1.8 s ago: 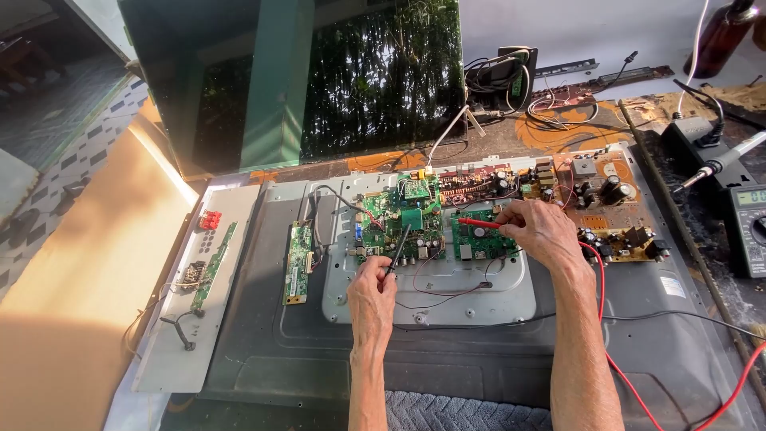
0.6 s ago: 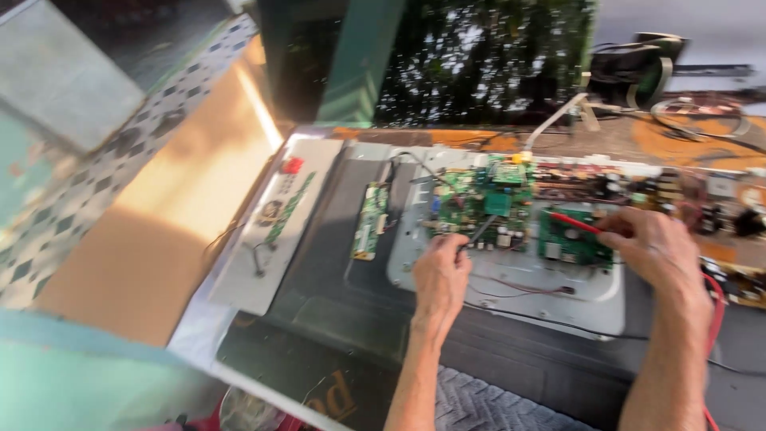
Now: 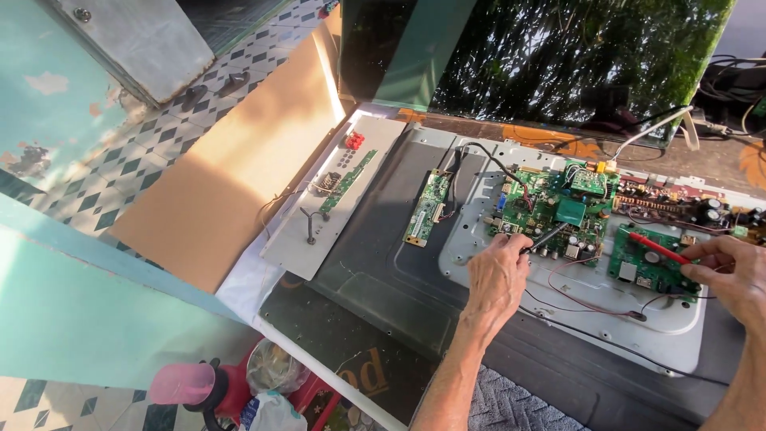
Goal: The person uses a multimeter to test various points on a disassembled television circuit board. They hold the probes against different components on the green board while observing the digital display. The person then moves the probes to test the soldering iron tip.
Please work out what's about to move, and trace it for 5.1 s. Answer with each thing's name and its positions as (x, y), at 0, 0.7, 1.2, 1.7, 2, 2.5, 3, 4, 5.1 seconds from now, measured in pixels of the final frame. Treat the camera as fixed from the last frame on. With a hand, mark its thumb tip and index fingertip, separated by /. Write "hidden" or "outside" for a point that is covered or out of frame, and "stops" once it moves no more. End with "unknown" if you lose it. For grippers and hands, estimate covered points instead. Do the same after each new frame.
red multimeter probe: (662, 250) (661, 249) (659, 248) (659, 244) (662, 244) (641, 234) (640, 237) (628, 201) (624, 197)
right hand: (681, 268)/(684, 255) (677, 266)/(684, 251) (679, 263)/(681, 255) (681, 261)/(681, 251) (683, 261)/(682, 254) (657, 250)/(657, 245) (660, 249)/(658, 246) (643, 215)/(645, 215) (634, 212)/(640, 205)

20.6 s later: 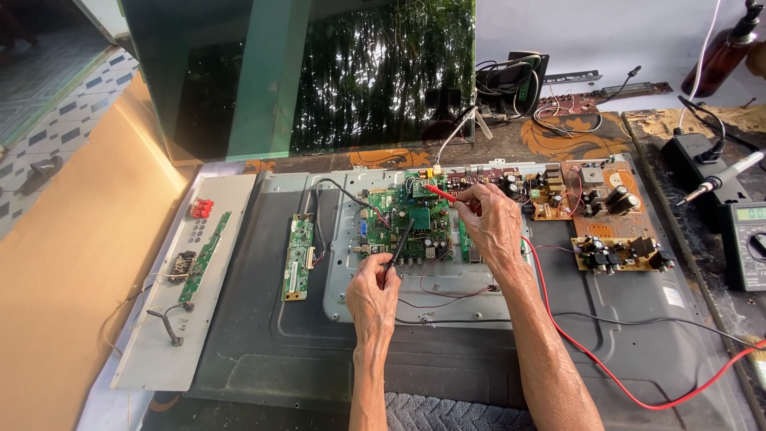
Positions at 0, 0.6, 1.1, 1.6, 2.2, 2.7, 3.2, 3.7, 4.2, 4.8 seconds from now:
red multimeter probe: (445, 195) (447, 195) (446, 194) (448, 191) (498, 194) (495, 200) stops
right hand: (456, 203)/(459, 200) (458, 203)/(461, 200) (457, 202)/(460, 199) (463, 195)/(464, 194) (512, 199)/(516, 194) (507, 204)/(510, 202) stops

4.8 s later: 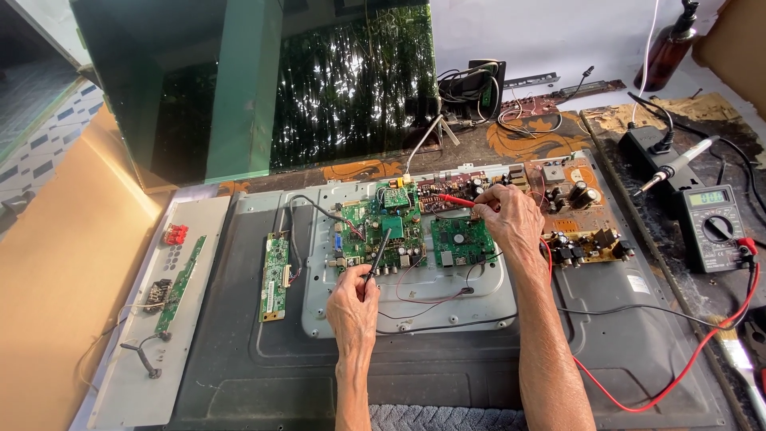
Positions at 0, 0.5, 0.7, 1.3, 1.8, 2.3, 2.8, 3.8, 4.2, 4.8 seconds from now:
right hand: (476, 205)/(478, 202) (475, 204)/(476, 202) (474, 205)/(475, 201) (473, 208)/(475, 204) (473, 209)/(476, 208) (482, 207)/(482, 207) (484, 212)/(485, 211) (484, 218)/(483, 218) (482, 217)/(482, 216) (473, 209)/(478, 209)

